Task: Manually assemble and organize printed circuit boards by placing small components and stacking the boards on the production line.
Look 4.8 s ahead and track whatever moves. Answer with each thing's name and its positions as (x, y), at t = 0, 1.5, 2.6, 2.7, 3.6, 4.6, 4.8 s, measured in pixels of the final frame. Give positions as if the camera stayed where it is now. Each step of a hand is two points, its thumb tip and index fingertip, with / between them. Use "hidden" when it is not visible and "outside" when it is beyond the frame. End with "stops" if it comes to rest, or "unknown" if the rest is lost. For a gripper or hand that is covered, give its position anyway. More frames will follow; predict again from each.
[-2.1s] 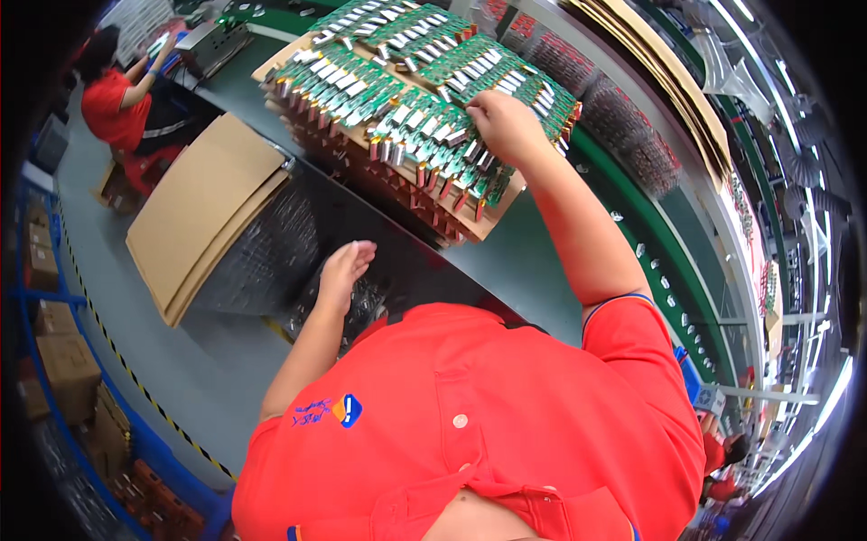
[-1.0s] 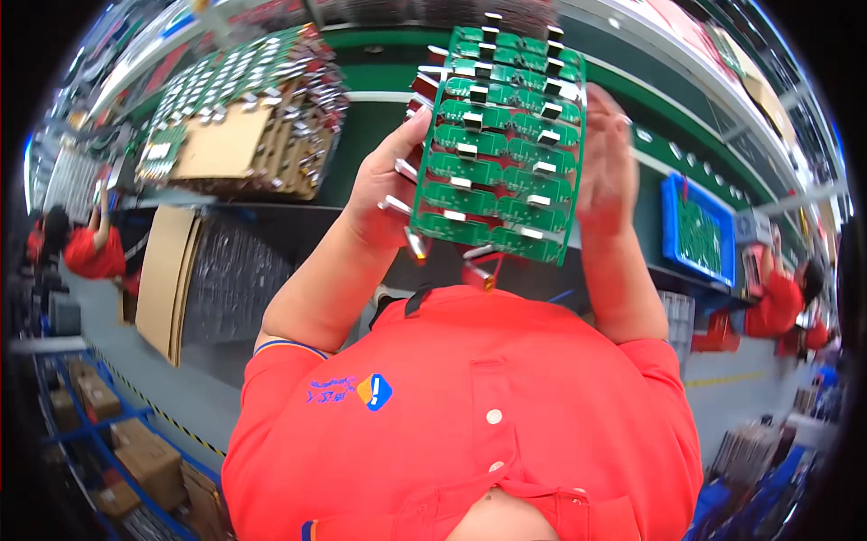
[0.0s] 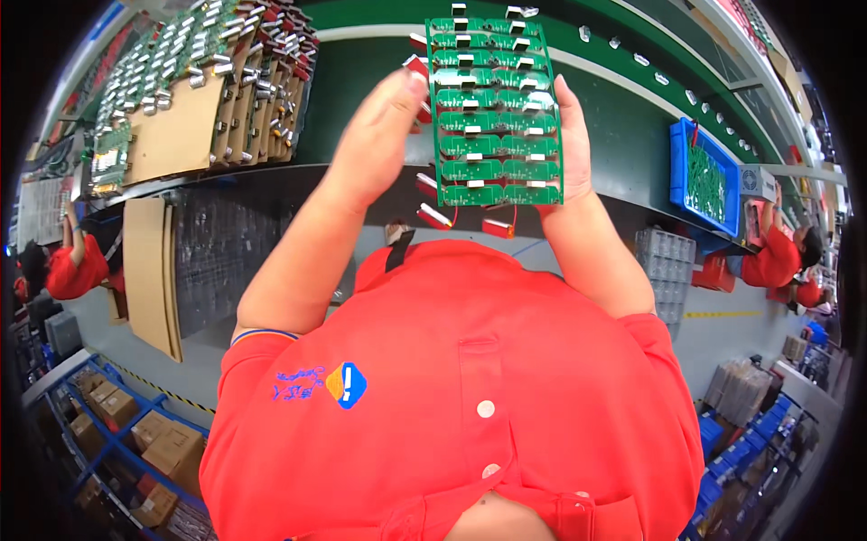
green circuit board panel with attached batteries: (494, 114) (663, 144) (730, 142) (734, 144) (755, 151) stops
left hand: (415, 82)/(436, 79) (621, 134)/(627, 127) (713, 126)/(716, 124) (720, 130)/(722, 127) (747, 120)/(748, 116) (757, 127)/(759, 124) (755, 128)/(756, 126)
right hand: (559, 78)/(501, 65) (706, 147)/(685, 118) (751, 150)/(736, 130) (753, 152)/(739, 133) (768, 159)/(759, 139) (767, 164)/(754, 147) (766, 164)/(755, 147)

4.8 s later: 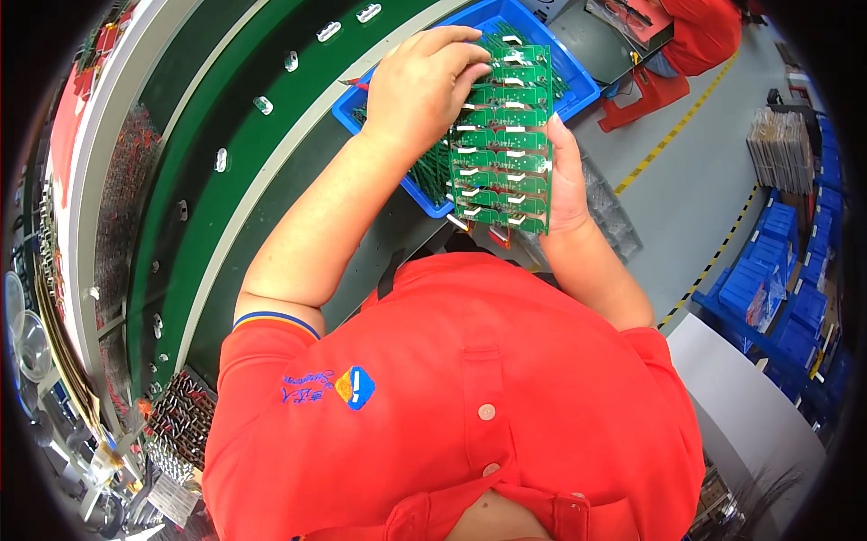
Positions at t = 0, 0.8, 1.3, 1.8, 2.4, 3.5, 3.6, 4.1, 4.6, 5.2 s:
green circuit board panel with attached batteries: (503, 134) (502, 148) (500, 147) (498, 146) (500, 137) (506, 103) (513, 99) (536, 62) (542, 55) (543, 53)
left hand: (479, 65)/(478, 60) (488, 104)/(486, 93) (482, 120)/(479, 113) (486, 134)/(483, 124) (480, 150)/(482, 139) (488, 149)/(487, 145) (491, 132)/(490, 124) (535, 108)/(526, 95) (535, 69)/(528, 60) (545, 42)/(540, 33)
right hand: (559, 114)/(503, 103) (557, 119)/(505, 108) (557, 114)/(505, 101) (556, 110)/(505, 99) (553, 103)/(503, 91) (550, 70)/(504, 60) (553, 67)/(507, 56) (561, 48)/(522, 41) (574, 42)/(537, 28) (580, 50)/(532, 27)

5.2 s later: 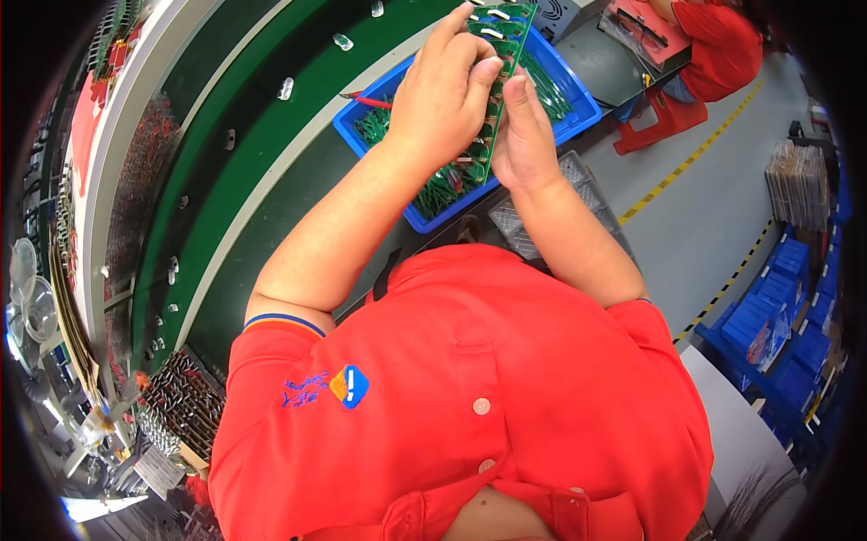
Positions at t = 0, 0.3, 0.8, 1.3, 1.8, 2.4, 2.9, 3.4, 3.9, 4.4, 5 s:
green circuit board panel with attached batteries: (493, 78) (482, 87) (468, 107) (491, 97) (363, 117) (353, 128) (374, 98) (308, 149) (271, 213) (261, 173) (331, 81)
left hand: (491, 67)/(489, 58) (492, 56)/(488, 47) (472, 22)/(472, 15) (392, 79)/(372, 63) (331, 155)/(343, 137) (349, 137)/(346, 134) (362, 113)/(366, 110) (280, 167)/(285, 174) (239, 244)/(251, 244) (237, 199)/(247, 206) (319, 111)/(322, 122)
right hand: (529, 74)/(489, 51) (506, 86)/(487, 55) (488, 93)/(473, 64) (513, 70)/(497, 66) (402, 74)/(354, 89) (354, 102)/(346, 119) (384, 71)/(377, 78) (305, 117)/(298, 125) (251, 179)/(248, 193) (254, 132)/(250, 136) (343, 44)/(321, 55)

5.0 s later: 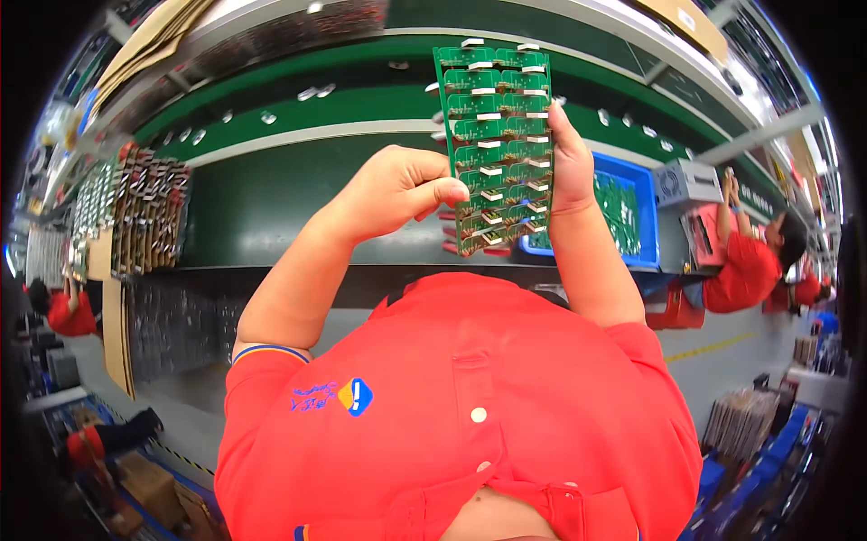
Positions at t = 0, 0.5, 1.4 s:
green circuit board panel with attached batteries: (499, 143) (617, 181) (664, 215)
left hand: (453, 180)/(438, 201) (600, 193)/(582, 211) (539, 222)/(528, 229)
right hand: (546, 102)/(500, 92) (652, 161)/(631, 141) (692, 209)/(684, 197)

